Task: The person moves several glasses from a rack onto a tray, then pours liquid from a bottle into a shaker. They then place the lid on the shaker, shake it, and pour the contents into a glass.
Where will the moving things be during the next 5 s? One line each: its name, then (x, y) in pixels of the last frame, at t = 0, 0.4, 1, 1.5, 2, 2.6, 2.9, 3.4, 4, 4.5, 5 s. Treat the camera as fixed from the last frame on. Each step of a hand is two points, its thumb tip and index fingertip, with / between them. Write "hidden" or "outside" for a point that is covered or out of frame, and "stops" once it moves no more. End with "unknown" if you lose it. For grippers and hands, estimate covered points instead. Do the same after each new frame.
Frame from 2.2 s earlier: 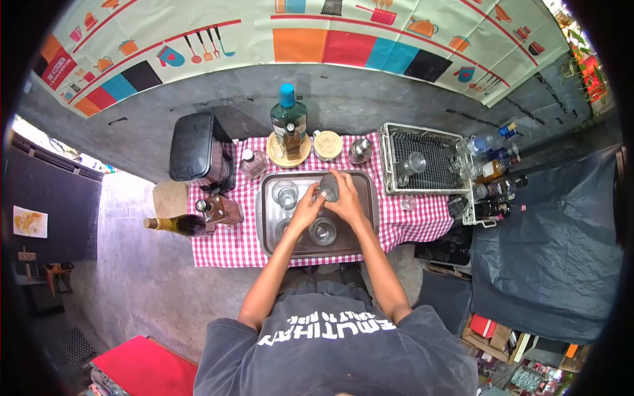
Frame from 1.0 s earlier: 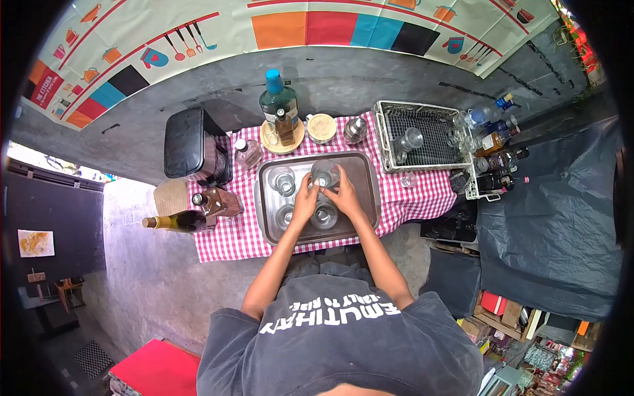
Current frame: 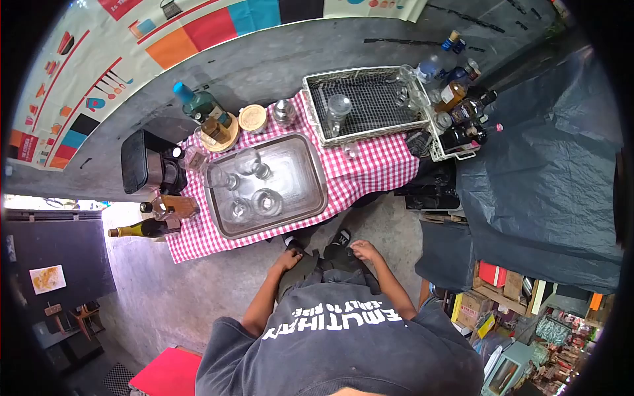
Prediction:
clear footed glass mug: (408, 98) (408, 98) (408, 98) (408, 98) (411, 105) (407, 105) (406, 98) (388, 125) (360, 158) (319, 193) (310, 200)
left hand: (302, 255)/(299, 254) (328, 243)/(322, 242) (373, 225)/(365, 224) (407, 129)/(403, 124) (413, 112)/(408, 90) (415, 108)/(407, 96) (415, 101)/(405, 89) (403, 118)/(386, 107) (353, 153)/(345, 144) (300, 190)/(305, 185) (290, 189)/(309, 192)
right hand: (349, 246)/(349, 246) (376, 238)/(375, 236) (383, 243)/(383, 245) (415, 143)/(414, 140) (413, 107)/(416, 101) (416, 105)/(416, 99) (427, 93)/(425, 83) (410, 120)/(399, 112) (389, 163)/(374, 143) (332, 221)/(338, 179) (314, 227)/(320, 186)

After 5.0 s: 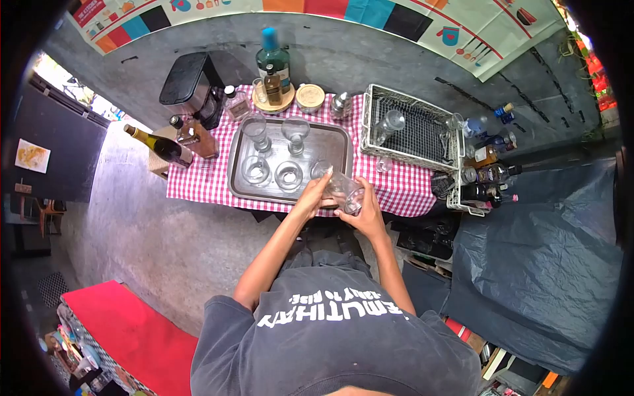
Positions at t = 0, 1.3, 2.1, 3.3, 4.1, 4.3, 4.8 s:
clear footed glass mug: (339, 188) (327, 176) stops
left hand: (328, 170)/(340, 181) (318, 197)/(314, 180) (309, 204)/(307, 189) (384, 222)/(381, 220) (449, 135)/(440, 120) (452, 133)/(449, 117) (452, 130)/(450, 118)
right hand: (337, 213)/(358, 178) (318, 183)/(336, 160) (327, 190)/(352, 171) (402, 226)/(400, 229) (439, 144)/(448, 136) (434, 144)/(444, 136) (433, 148)/(443, 137)

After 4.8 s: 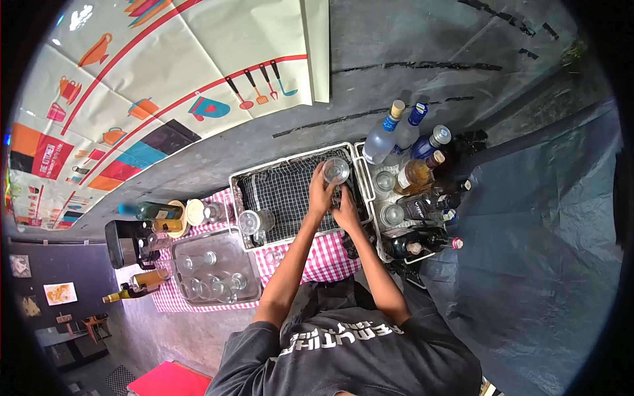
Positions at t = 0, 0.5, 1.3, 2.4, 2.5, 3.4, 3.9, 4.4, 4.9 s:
clear footed glass mug: (336, 173) (305, 220) (243, 284) (208, 264) (209, 262) (215, 258) (219, 256) stops
left hand: (337, 179)/(330, 163) (306, 236)/(295, 214) (245, 297)/(235, 280) (202, 269)/(203, 258) (205, 267)/(202, 252) (214, 269)/(206, 252) stops
right hand: (329, 206)/(340, 183) (326, 234)/(334, 213) (265, 296)/(256, 259) (210, 272)/(204, 249) (212, 268)/(205, 246) (217, 269)/(222, 243) (219, 266)/(228, 245) stops

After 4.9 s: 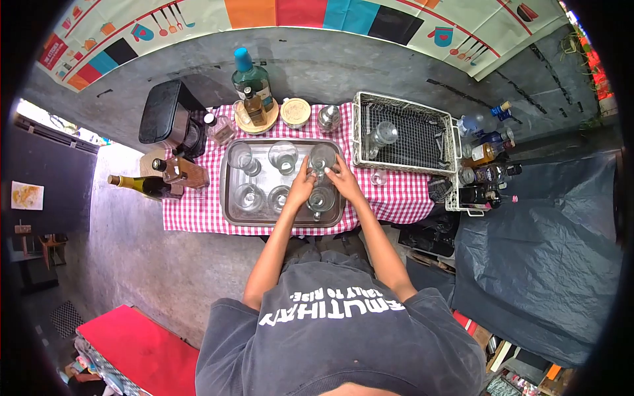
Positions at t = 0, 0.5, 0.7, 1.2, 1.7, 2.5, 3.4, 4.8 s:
square bottle of amber liquor: (184, 172) (184, 172) (184, 172) (184, 172) (184, 172) (184, 172) (186, 172) (187, 204)
small dark shiny bottle cap: (158, 164) (158, 164) (158, 164) (158, 164) (158, 164) (158, 164) (160, 165) (141, 195)
left hand: (314, 174)/(306, 155) (299, 234)/(302, 234) (293, 251)/(294, 249) (282, 271)/(281, 271) (249, 271)/(250, 271) (199, 231)/(201, 229) (175, 163)/(165, 160) (168, 203)/(166, 191)
right hand: (326, 169)/(337, 154) (355, 225)/(354, 228) (352, 249)/(353, 252) (340, 245)/(341, 247) (310, 249)/(313, 253) (222, 236)/(226, 231) (158, 176)/(158, 156) (129, 205)/(143, 189)

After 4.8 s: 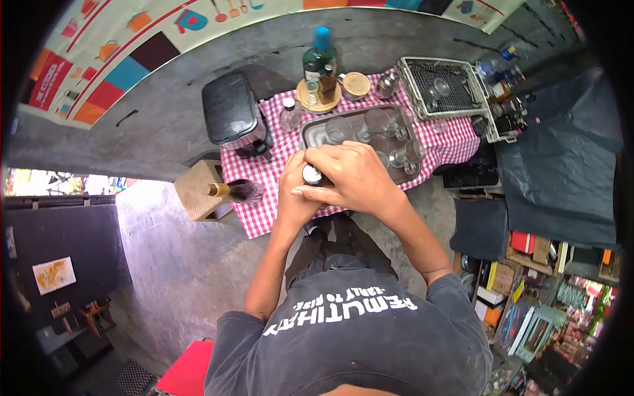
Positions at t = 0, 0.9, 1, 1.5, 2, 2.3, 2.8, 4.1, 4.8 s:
square bottle of amber liquor: (319, 185) (439, 200) (445, 198) (467, 180) (479, 142) (478, 127) (470, 124) (483, 120) (484, 121)
small dark shiny bottle cap: (312, 174) (455, 188) (463, 188) (485, 166) (493, 128) (493, 114) (482, 112) hidden (507, 110)
left hand: (333, 179)/(325, 167) (471, 190)/(469, 189) (480, 191)/(478, 190) (498, 171)/(495, 169) (503, 135)/(498, 129) (501, 126)/(496, 115) (492, 120)/(488, 114) (488, 117)/(485, 111) (482, 117)/(477, 111)
right hand: (301, 192)/(317, 166) (449, 223)/(463, 188) (451, 220)/(464, 188) (471, 195)/(479, 168) (476, 150)/(481, 134) (476, 132)/(478, 121) (470, 129)/(469, 109) (500, 119)/(497, 108) (501, 116)/(501, 102)

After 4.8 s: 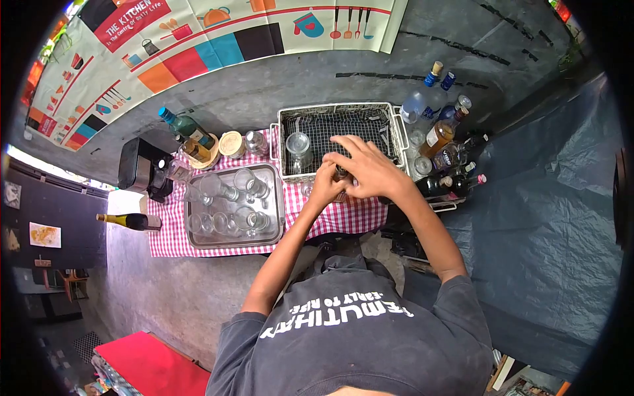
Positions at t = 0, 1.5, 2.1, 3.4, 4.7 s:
small dark shiny bottle cap: (343, 170) (360, 191) (357, 186) hidden hidden
left hand: (348, 179)/(343, 171) (353, 175)/(350, 171) (353, 175)/(349, 172) (307, 193)/(301, 183) (260, 151)/(252, 133)
right hand: (340, 179)/(335, 157) (356, 194)/(361, 183) (356, 200)/(364, 178) (332, 190)/(356, 156) (255, 157)/(266, 136)

